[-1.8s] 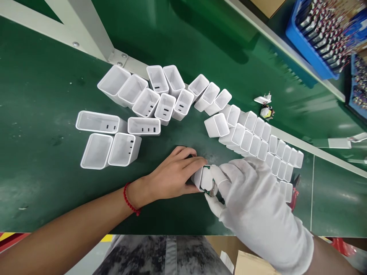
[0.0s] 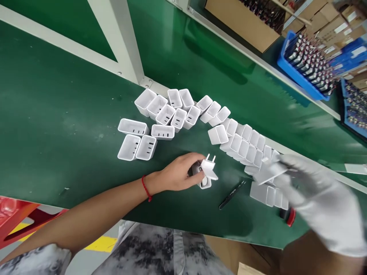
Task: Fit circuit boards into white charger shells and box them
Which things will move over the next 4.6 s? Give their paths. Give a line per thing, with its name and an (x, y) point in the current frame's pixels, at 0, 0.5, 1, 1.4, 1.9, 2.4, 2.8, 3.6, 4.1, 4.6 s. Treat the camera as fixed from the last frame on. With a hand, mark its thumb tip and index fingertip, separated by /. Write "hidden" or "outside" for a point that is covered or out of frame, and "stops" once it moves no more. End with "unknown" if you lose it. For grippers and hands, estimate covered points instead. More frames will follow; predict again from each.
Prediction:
white charger shell: (204, 176) (199, 182) (198, 176) (199, 180) (201, 176) (203, 179) (203, 182) (204, 181) (243, 191) (245, 179)
circuit board with plug cap: (281, 170) (226, 170) stops
left hand: (204, 172)/(209, 161) (204, 172)/(204, 163) (201, 169)/(199, 164) (201, 171)/(197, 167) (201, 170)/(196, 167) (202, 173)/(197, 171) (201, 174)/(197, 172) (202, 179)/(203, 167) (199, 174)/(205, 167) (201, 175)/(204, 169)
right hand: (283, 162)/(286, 149) (220, 183)/(223, 170) (199, 186)/(200, 177) (201, 188)/(205, 182) (199, 186)/(202, 172) (202, 188)/(202, 178) (203, 192)/(209, 181) (206, 192)/(210, 183) (253, 183)/(239, 163) (260, 180)/(259, 155)

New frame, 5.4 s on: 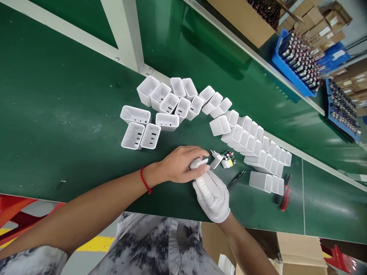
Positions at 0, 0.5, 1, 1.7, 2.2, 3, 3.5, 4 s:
white charger shell: (198, 166) (196, 181) (199, 185) (204, 178) (271, 106) (308, 130) stops
circuit board with plug cap: (228, 160) (228, 160) (228, 160) (228, 160) (228, 160) (226, 160) (237, 175) (250, 168)
white charger shell: (220, 126) (220, 126) (220, 126) (220, 126) (220, 126) (220, 126) (222, 125) (216, 158)
left hand: (208, 168)/(210, 159) (201, 163)/(209, 150) (203, 166)/(201, 168) (204, 158)/(204, 162) (206, 176)/(214, 163) (207, 161)/(214, 151) (220, 139)/(226, 125) (211, 168)/(222, 144)
right hand: (198, 181)/(197, 174) (196, 185)/(197, 176) (199, 184)/(201, 175) (205, 184)/(213, 171) (279, 101)/(295, 95) (238, 161)/(228, 151) (233, 176)/(234, 151) (260, 181)/(271, 142)

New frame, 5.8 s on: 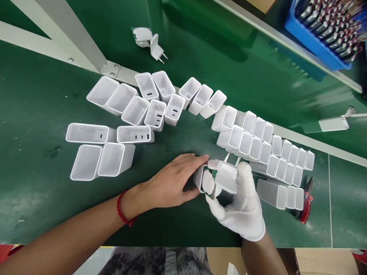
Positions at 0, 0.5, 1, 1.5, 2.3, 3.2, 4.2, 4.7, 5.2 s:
white charger shell: (201, 178) (200, 179) (200, 191) (195, 191) (198, 193) (199, 198) (278, 153) (326, 126) (326, 126)
circuit board with plug cap: (143, 36) (143, 36) (143, 36) (143, 36) (143, 36) (143, 36) (143, 36) (316, 84) hidden
left hand: (198, 186)/(213, 158) (200, 187)/(212, 156) (211, 201)/(223, 158) (202, 183)/(198, 167) (201, 185)/(197, 169) (197, 191)/(200, 179) (191, 165)/(202, 153) (193, 162)/(203, 153) (228, 155)/(233, 148)
right hand: (210, 193)/(242, 166) (208, 196)/(246, 164) (205, 187)/(206, 160) (200, 178)/(199, 158) (204, 183)/(204, 159) (190, 199)/(200, 166) unknown

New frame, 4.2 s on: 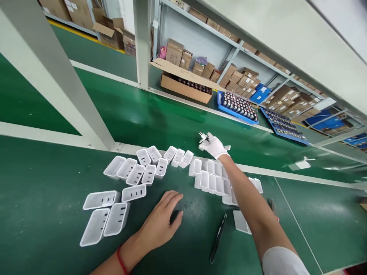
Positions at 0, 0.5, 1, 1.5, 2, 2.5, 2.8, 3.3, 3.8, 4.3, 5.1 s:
white charger shell: (219, 187) (233, 169) stops
circuit board with plug cap: (226, 148) (228, 147) (245, 185) (222, 228) (209, 238) (192, 229) (190, 227) (190, 227) (188, 226) stops
white charger shell: (203, 180) (203, 180) (203, 180) (192, 220) (195, 226) (185, 225) stops
left hand: (178, 209)/(184, 197) (179, 206)/(185, 197) (203, 194)/(205, 188) (186, 250)/(188, 228) (193, 241)/(202, 206) (189, 242)/(189, 211) (189, 241)/(190, 212) (188, 241)/(189, 210) (186, 241)/(190, 210) (189, 239)/(190, 206) (186, 237)/(190, 207)

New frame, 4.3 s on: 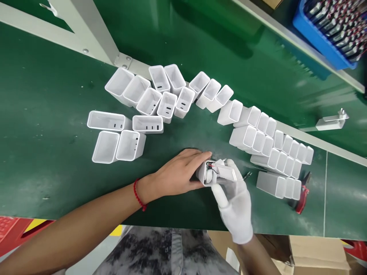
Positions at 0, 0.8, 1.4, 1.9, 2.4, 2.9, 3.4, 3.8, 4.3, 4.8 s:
white charger shell: (205, 173) (205, 172) (206, 173) (204, 174) (203, 175) (205, 175) (206, 175) (207, 174) (262, 182) (256, 176)
right hand: (213, 183)/(230, 160) (210, 171)/(207, 159) (212, 174)/(206, 163) (211, 170)/(214, 155) (211, 168)/(211, 151) (209, 169)/(206, 161) (209, 167)/(206, 161) (195, 182)/(209, 155) (281, 173)/(257, 156) (273, 166)/(251, 152)

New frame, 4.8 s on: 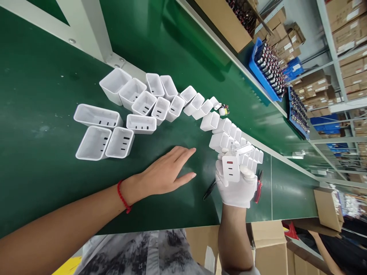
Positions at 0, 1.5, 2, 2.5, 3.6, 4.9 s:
white charger shell: (231, 169) (177, 151) (180, 153) (183, 157) (182, 159) (196, 170)
circuit board with plug cap: (223, 110) (256, 116) (206, 155) stops
black tweezers: (209, 189) (209, 189) (209, 189) (220, 196) (209, 189) hidden
left hand: (194, 173)/(198, 151) (179, 131)/(182, 141) (181, 136)/(181, 140) (185, 142)/(183, 146) (187, 145)/(181, 147) (193, 189)/(201, 153)
right hand: (241, 160)/(227, 151) (251, 122)/(258, 108) (217, 168)/(217, 156) (222, 191)/(217, 188) (201, 190)/(205, 186) (206, 179)/(203, 168)

